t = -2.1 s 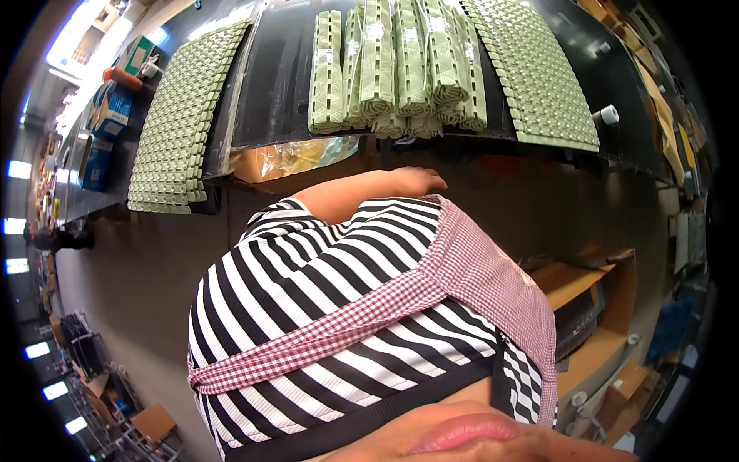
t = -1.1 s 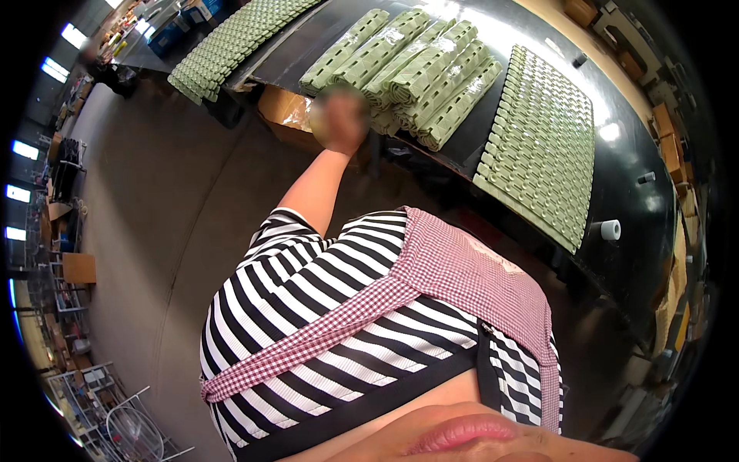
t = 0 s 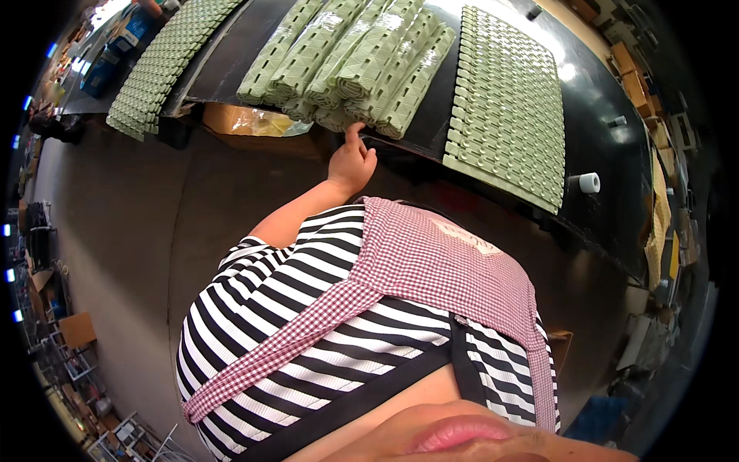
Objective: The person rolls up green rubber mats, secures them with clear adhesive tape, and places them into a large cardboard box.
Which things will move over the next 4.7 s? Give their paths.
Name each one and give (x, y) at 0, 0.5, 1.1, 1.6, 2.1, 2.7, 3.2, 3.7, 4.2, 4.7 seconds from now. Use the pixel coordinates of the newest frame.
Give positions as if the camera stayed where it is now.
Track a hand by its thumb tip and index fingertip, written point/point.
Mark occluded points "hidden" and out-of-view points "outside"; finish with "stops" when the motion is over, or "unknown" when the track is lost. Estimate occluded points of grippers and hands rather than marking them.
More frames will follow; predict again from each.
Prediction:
green rubber mat: (509, 106) (509, 106) (524, 117) (527, 119) (524, 113) (521, 111) (518, 121) (516, 118) (516, 115) (516, 110)
green rubber mat: hidden hidden (449, 146) (476, 140) (463, 142) (482, 184) stops
left hand: (373, 153)/(359, 127) (402, 169)/(392, 153) (433, 162)/(423, 159) (480, 101)/(471, 96) (441, 159)/(430, 160) (482, 168)/(485, 160) (479, 160)/(490, 156) (469, 155)/(479, 147) (478, 140)/(477, 137) (478, 136)/(477, 129)
right hand: (465, 284)/(467, 279) (513, 219)/(514, 215) (528, 163)/(524, 167) (520, 168)/(524, 167) (513, 173)/(511, 166) (522, 183)/(525, 177) (529, 184)/(531, 177) (537, 189)/(540, 182) (539, 174)/(543, 169) (545, 164)/(548, 158)

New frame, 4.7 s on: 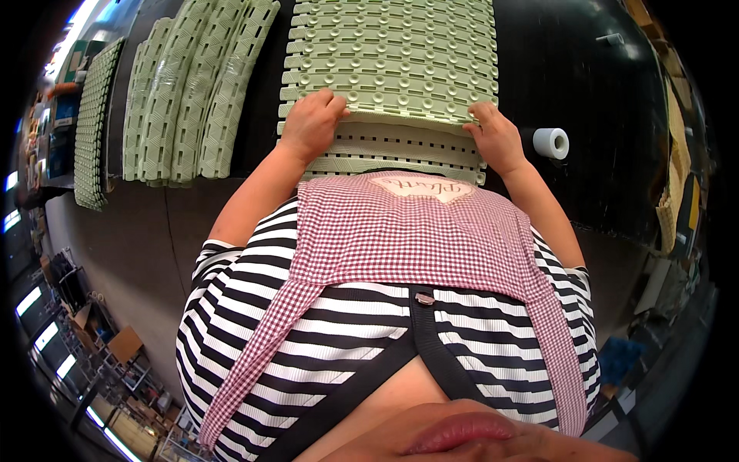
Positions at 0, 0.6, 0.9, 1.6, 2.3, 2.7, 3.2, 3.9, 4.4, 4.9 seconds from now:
green rubber mat: (393, 64) (391, 35) (395, 1) outside outside (389, 89) (382, 66) (392, 47) (390, 113) (399, 77)
left hand: (342, 118)/(341, 109) (387, 113)/(369, 67) (395, 24)/(370, 0) (419, 28)/outside (391, 12)/outside (372, 137)/(378, 105) (403, 111)/(404, 81) (309, 48)/(290, 42) (306, 114)/(285, 99) (356, 60)/(357, 39)
right hand: (468, 126)/(471, 117) (447, 122)/(464, 86) (462, 36)/(469, 17) (438, 37)/outside (436, 13)/outside (434, 143)/(438, 115) (442, 98)/(454, 75) (486, 72)/(497, 60) (484, 133)/(491, 120) (492, 68)/(502, 51)

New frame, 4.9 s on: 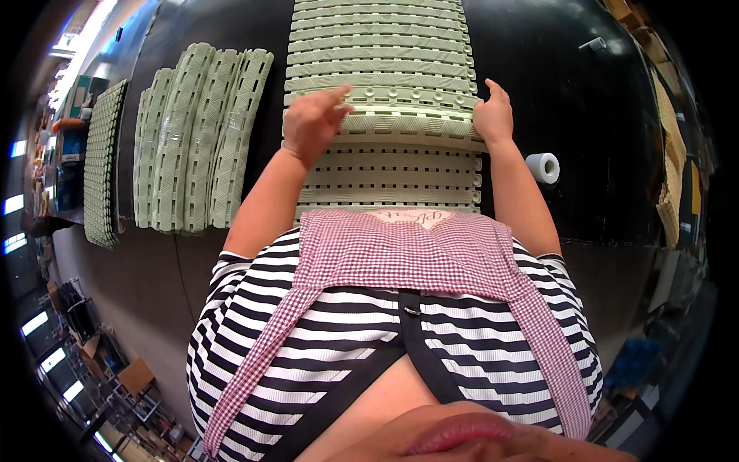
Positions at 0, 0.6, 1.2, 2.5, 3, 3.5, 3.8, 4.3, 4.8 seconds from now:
green rubber mat: (393, 121) (393, 124) (390, 123) (390, 120) (392, 75) (386, 48) (390, 110) (387, 66) (381, 26)
roll of clear tape: (543, 169) (543, 168) (415, 102) (396, 90) (388, 92) (391, 9) (400, 127) (393, 50) (380, 22)
left hand: (350, 110)/(349, 89) (369, 146)/(386, 117) (380, 145)/(382, 109) (367, 154)/(372, 125) (367, 78)/(373, 47) (367, 52)/(371, 23) (366, 113)/(375, 80) (359, 53)/(359, 44) (365, 30)/(370, 3)
right hand: (481, 99)/(489, 80) (551, 169)/(545, 144) (407, 89)/(397, 86) (391, 81)/(388, 78) (389, 89)/(387, 73) (388, 10)/(386, 13) (396, 128)/(391, 100) (388, 51)/(385, 41) (380, 21)/(375, 12)

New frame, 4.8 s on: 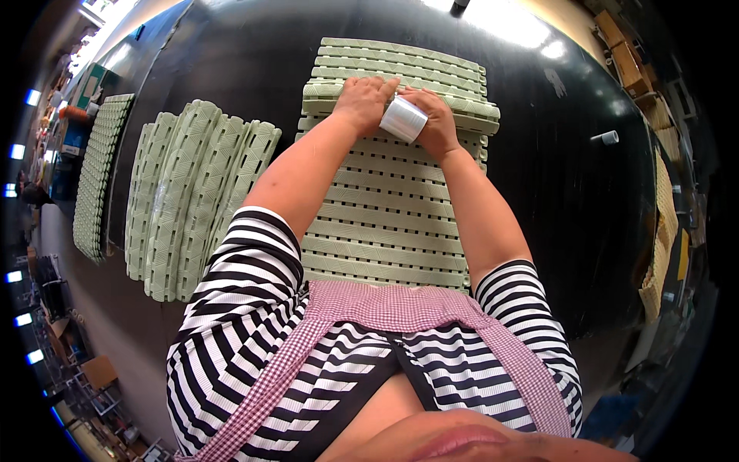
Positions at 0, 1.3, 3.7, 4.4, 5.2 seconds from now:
green rubber mat: (401, 104) (142, 212) stops
green rubber mat: (387, 179) (387, 179) (397, 155) (396, 167) (388, 189)
roll of clear tape: (403, 119) (530, 291) stops
left hand: (384, 110)/(395, 80) (264, 247)/(263, 233) (291, 221)/(284, 203) (287, 250)/(292, 244) (340, 268)/(345, 252)
right hand: (402, 109)/(399, 98) (476, 290)/(480, 277) (459, 257)/(475, 236) (466, 279)/(458, 273) (422, 276)/(424, 261)

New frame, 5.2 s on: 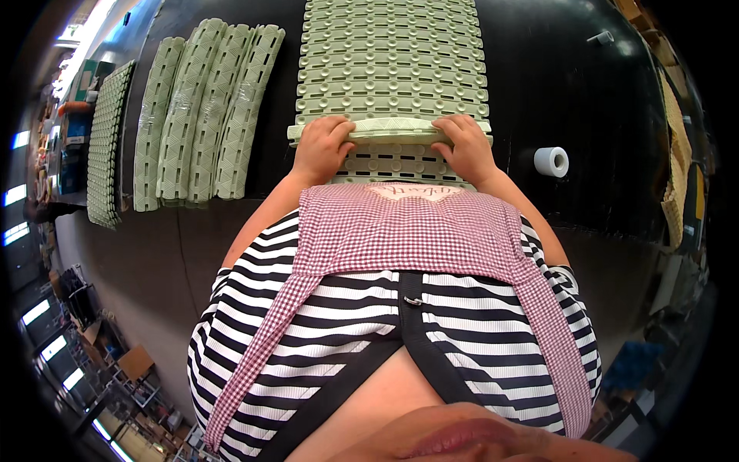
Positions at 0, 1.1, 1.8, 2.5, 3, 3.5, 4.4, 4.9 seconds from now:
green rubber mat: (393, 81) (391, 84) (385, 55) (389, 22) (393, 9) (380, 70) (389, 17) (399, 40)
left hand: (353, 146)/(355, 127) (350, 135)/(345, 121) (383, 141)/(371, 97) (371, 28)/(367, 26) (368, 43)/(372, 20) (396, 136)/(385, 97) (396, 59)/(406, 19) (380, 59)/(402, 29)
right hand: (438, 145)/(436, 127) (444, 144)/(447, 132) (431, 147)/(439, 106) (424, 70)/(428, 46) (434, 42)/(435, 26) (448, 131)/(451, 112) (421, 53)/(426, 23) (429, 63)/(422, 30)

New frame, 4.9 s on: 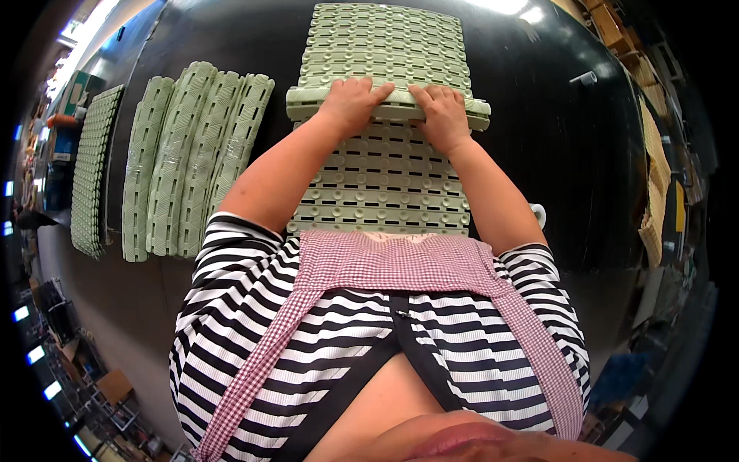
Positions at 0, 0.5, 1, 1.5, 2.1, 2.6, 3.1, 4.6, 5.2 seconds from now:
green rubber mat: (389, 102) (385, 183) (399, 175) (385, 172) (391, 182) (387, 198) (388, 165) (390, 143) (387, 75)
roll of clear tape: (538, 215) (538, 215) (538, 215) (485, 184) (405, 172) (395, 241) (406, 132) (397, 181) (396, 66)
left hand: (368, 115)/(391, 85) (377, 205)/(397, 170) (386, 185)/(393, 159) (388, 187)/(394, 159) (401, 176)/(403, 173) (388, 181)/(382, 168) (369, 199)/(374, 164) (369, 135)/(363, 113) (377, 89)/(378, 52)
right hand: (416, 121)/(411, 87) (400, 207)/(410, 159) (537, 185)/(537, 167) (481, 174)/(475, 160) (392, 158)/(393, 159) (388, 222)/(404, 166) (398, 122)/(390, 117) (392, 178)/(392, 152) (391, 67)/(389, 55)

